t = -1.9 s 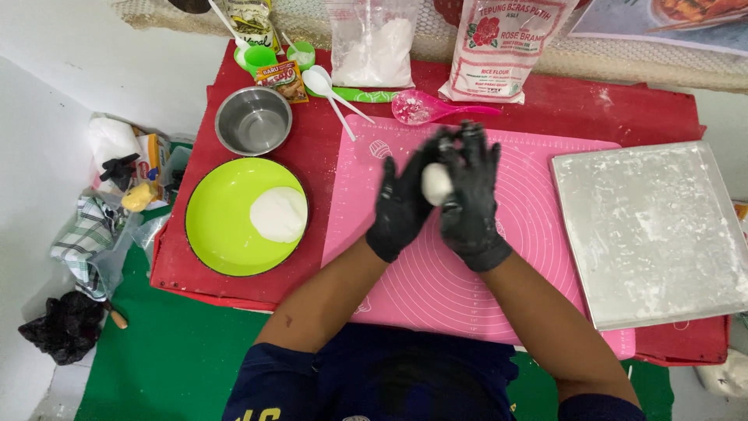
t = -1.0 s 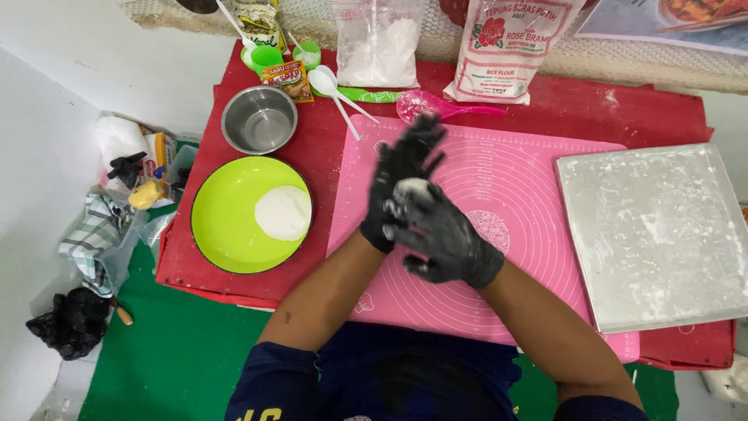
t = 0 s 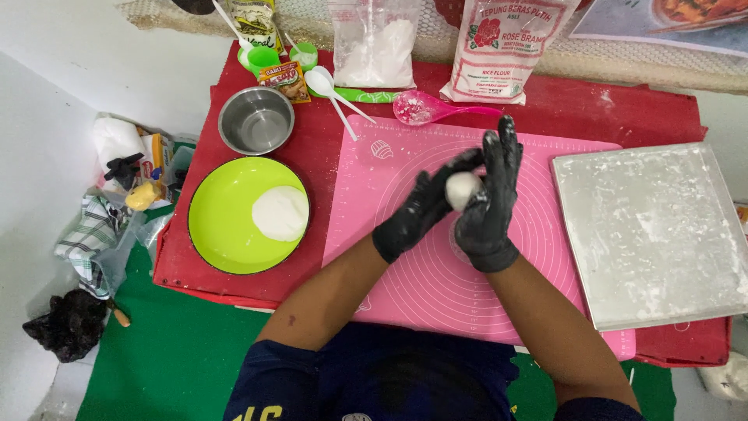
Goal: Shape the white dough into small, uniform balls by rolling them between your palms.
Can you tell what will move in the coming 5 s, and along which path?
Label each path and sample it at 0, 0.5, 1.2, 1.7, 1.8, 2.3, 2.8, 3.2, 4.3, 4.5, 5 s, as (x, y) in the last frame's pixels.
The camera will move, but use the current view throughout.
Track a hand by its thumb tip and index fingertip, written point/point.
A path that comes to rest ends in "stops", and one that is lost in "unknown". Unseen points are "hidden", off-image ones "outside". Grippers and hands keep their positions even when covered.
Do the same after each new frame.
white dough piece: (463, 191) (402, 200) (470, 183) (509, 158) (510, 158) (416, 206) (444, 179) (420, 203) (446, 210) (450, 211) (420, 203)
left hand: (426, 173)/(476, 152) (365, 144)/(413, 114) (474, 206)/(467, 153) (437, 163)/(469, 156) (425, 154)/(460, 145) (384, 140)/(443, 130) (387, 144)/(441, 126) (400, 154)/(459, 135) (374, 157)/(426, 137) (407, 164)/(459, 156) (363, 146)/(412, 114)
right hand: (479, 192)/(485, 137) (394, 235)/(391, 206) (488, 182)/(477, 139) (538, 153)/(534, 117) (531, 151)/(527, 122) (396, 241)/(409, 182) (456, 186)/(453, 147) (405, 269)/(393, 240) (417, 284)/(402, 236) (454, 221)/(465, 161) (413, 221)/(419, 186)

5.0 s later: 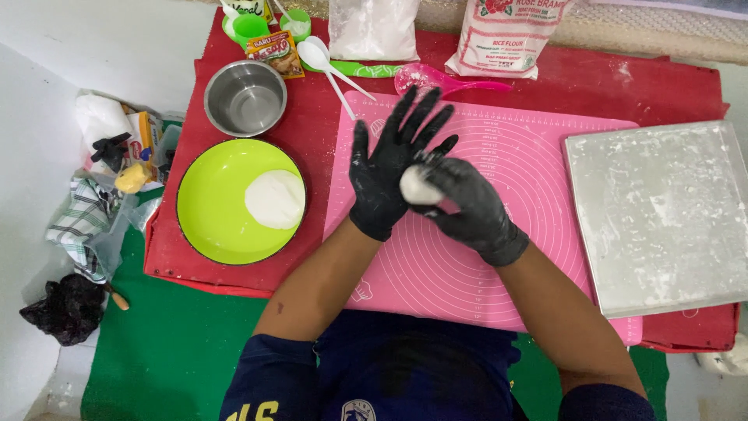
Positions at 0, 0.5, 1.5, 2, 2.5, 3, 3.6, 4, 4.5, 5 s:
white dough piece: (421, 185) (461, 146) (463, 151) (458, 165) (454, 163) (463, 170) (462, 153) (452, 169) (480, 181) (512, 155)
white dough piece: hidden hidden hidden hidden hidden hidden hidden hidden (441, 172) (413, 143)
left hand: (361, 124)/(413, 88) (455, 143)/(457, 129) (462, 168)/(459, 129) (460, 171)/(456, 122) (458, 171)/(455, 136) (458, 174)/(459, 145) (455, 173)/(454, 127) (456, 172)/(456, 151) (453, 172)/(457, 169) (424, 132)/(435, 130)
right hand: (413, 204)/(421, 166) (445, 171)/(466, 130) (460, 166)/(481, 123) (450, 178)/(466, 142) (452, 180)/(461, 147) (472, 180)/(480, 143) (465, 183)/(483, 131) (451, 182)/(455, 151) (457, 186)/(472, 158) (518, 140)/(507, 123)

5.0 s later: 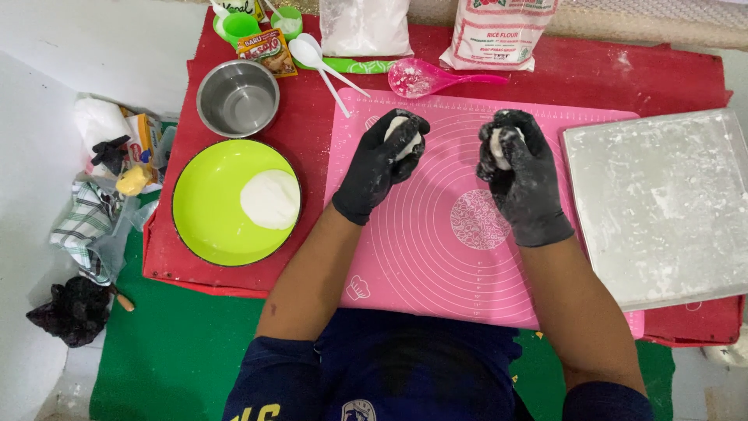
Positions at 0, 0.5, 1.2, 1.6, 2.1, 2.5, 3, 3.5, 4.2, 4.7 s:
white dough piece: (504, 146) (534, 157) (592, 134) (571, 163) (567, 137) (559, 165) (518, 128) (500, 150) (486, 168) (496, 165)
white dough piece: (403, 137) (390, 150) (346, 125) (348, 146) (348, 123) (351, 146) (400, 141) (412, 162) stops
left hand: (414, 125)/(425, 123) (392, 117)/(401, 131) (328, 102)/(350, 83) (329, 107)/(350, 142) (328, 100)/(348, 81) (334, 106)/(349, 128) (409, 122)/(420, 106) (423, 138)/(436, 137) (424, 133)/(436, 140) (426, 136)/(443, 144)
right hand: (509, 131)/(498, 113) (552, 122)/(537, 135) (641, 104)/(611, 93) (606, 112)/(576, 161) (586, 113)/(560, 100) (602, 111)/(568, 159) (501, 136)/(518, 102) (496, 163)/(493, 128) (468, 181)/(471, 155) (489, 171)/(488, 150)

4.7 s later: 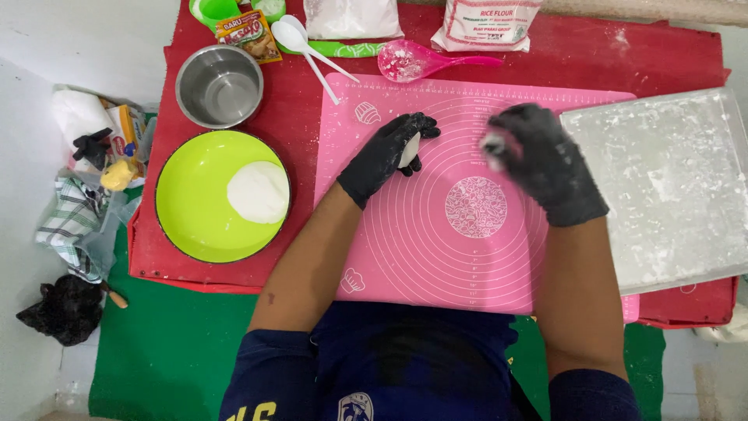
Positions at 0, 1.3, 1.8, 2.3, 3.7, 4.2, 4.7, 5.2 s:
white dough piece: (493, 150) (453, 165) (439, 168) (441, 166) (415, 200) (431, 157) (407, 212) (446, 128)
white dough piece: (409, 149) (404, 143) (402, 137) (393, 127) (390, 125) (387, 119) (388, 116) (390, 114)
left hand: (421, 121)/(438, 129) (418, 114)/(431, 120) (414, 111)/(425, 105) (399, 95)/(421, 92) (386, 96)/(405, 87) (387, 96)/(400, 82) (415, 110)/(414, 82) (393, 96)/(405, 80)
right hand: (486, 157)/(485, 134) (457, 171)/(450, 151) (437, 173)/(429, 154) (435, 173)/(432, 154) (405, 211)/(399, 179) (419, 174)/(422, 143) (396, 227)/(387, 203) (430, 144)/(440, 104)

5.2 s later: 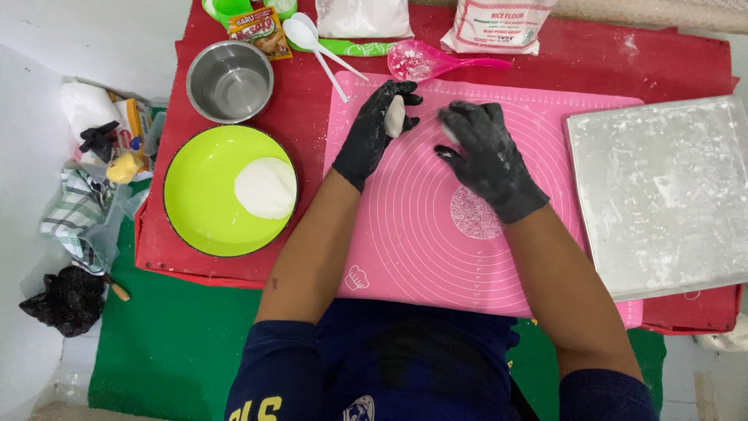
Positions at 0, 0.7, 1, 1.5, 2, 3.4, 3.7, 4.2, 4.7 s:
white dough piece: (450, 131) (457, 139) (391, 203) (394, 213) hidden (450, 139) (425, 186) (437, 171) (451, 150)
left hand: (398, 98)/(410, 82) (403, 102)/(414, 85) (383, 81)/(412, 83) stops
right hand: (434, 146)/(445, 107) (448, 153)/(446, 128) (397, 203)/(380, 193) (393, 221)/(382, 209) (398, 204)/(392, 164) (446, 147)/(440, 129) (420, 194)/(417, 183) (428, 177)/(422, 160) (443, 175)/(447, 122)

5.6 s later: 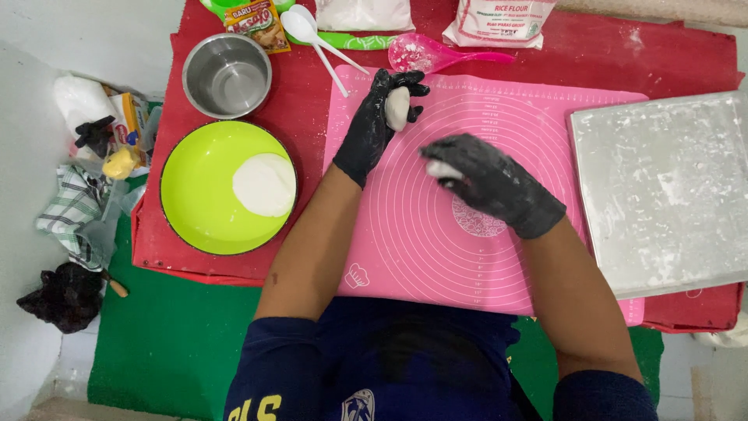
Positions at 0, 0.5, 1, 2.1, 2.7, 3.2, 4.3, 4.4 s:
white dough piece: (443, 171) (443, 152) (412, 185) (430, 164) (474, 125) (502, 115) (413, 147) (414, 149)
left hand: (384, 72)/(421, 75) (383, 70)/(423, 72) (382, 71)/(420, 73) (383, 71)/(424, 72) (384, 70)/(423, 73) (373, 69)/(414, 69) (360, 66)/(406, 59) (360, 66)/(405, 59)
right hand: (437, 177)/(425, 151) (438, 158)/(432, 137) (403, 192)/(404, 178) (422, 170)/(428, 146) (484, 117)/(475, 107) (496, 129)/(492, 93) (410, 169)/(398, 151) (403, 174)/(402, 150)

